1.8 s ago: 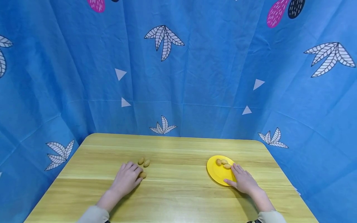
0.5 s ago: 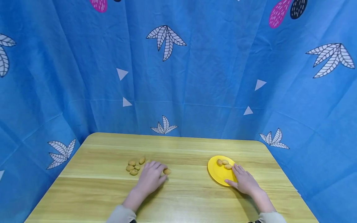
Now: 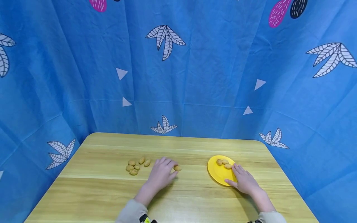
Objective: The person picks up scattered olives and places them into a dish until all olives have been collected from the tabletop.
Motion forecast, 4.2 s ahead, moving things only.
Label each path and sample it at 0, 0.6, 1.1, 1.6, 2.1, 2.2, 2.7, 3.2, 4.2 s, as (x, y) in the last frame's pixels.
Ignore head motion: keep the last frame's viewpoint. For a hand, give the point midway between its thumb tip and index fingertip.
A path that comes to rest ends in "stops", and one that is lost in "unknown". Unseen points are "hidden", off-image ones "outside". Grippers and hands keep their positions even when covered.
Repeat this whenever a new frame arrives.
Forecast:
tan olive: (177, 168) (191, 166) (202, 165) (212, 167) (220, 167) stops
left hand: (179, 167) (193, 165) (203, 164) (213, 166) (220, 166) (221, 166) (222, 168) (223, 166) (220, 164)

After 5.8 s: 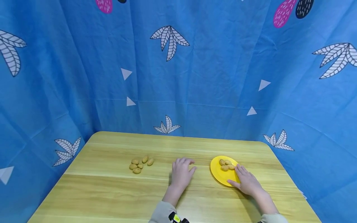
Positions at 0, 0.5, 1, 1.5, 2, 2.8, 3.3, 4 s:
tan olive: (151, 162) (151, 162) (151, 162) (151, 162) (151, 162) (151, 162) (152, 162) (159, 161)
left hand: (197, 164) (181, 160) (168, 158) (158, 158) (155, 159) (154, 161) (154, 162) (162, 160)

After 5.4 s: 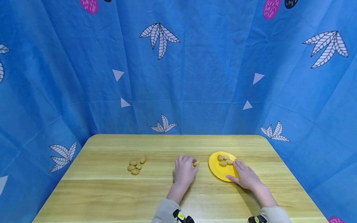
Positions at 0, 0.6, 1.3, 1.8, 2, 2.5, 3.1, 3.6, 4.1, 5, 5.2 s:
tan olive: (196, 164) (210, 163) (214, 162) stops
left hand: (198, 162) (211, 163) (216, 161) (217, 160) (218, 159) (218, 159) (205, 157) (192, 154) (173, 153) (141, 161) (140, 163)

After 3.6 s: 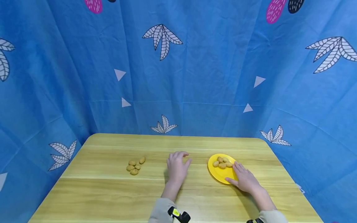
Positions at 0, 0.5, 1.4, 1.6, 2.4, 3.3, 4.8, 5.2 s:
tan olive: (134, 172) (134, 172) (134, 172) (134, 172) (134, 172) (134, 172) (166, 168) (178, 171)
left hand: (191, 156) (173, 155) (141, 161) (139, 164) (138, 169) (138, 170) (169, 168) (181, 171)

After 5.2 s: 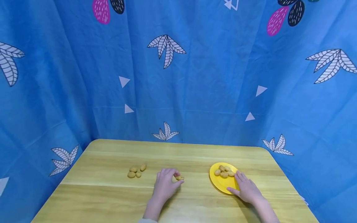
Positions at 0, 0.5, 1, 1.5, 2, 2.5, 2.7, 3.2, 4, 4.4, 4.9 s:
tan olive: (180, 178) (188, 179) (204, 179) (215, 180) (220, 180) (219, 178) stops
left hand: (182, 178) (191, 179) (207, 179) (218, 179) (223, 180) (222, 176) (221, 175) (220, 175) (205, 170) (189, 168) (167, 168)

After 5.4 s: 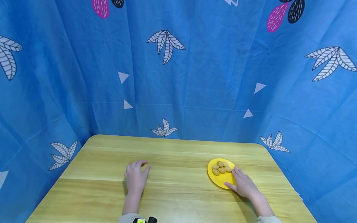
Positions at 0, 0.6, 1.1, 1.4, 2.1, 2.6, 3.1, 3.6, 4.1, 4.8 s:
tan olive: (130, 170) (130, 170) (130, 170) (130, 170) (130, 170) (130, 170) (130, 169) (132, 166) (142, 163) (165, 163)
left hand: (151, 164) (136, 165) (133, 168) (134, 168) (134, 167) (134, 167) (134, 166) (137, 163) (147, 161) (168, 162)

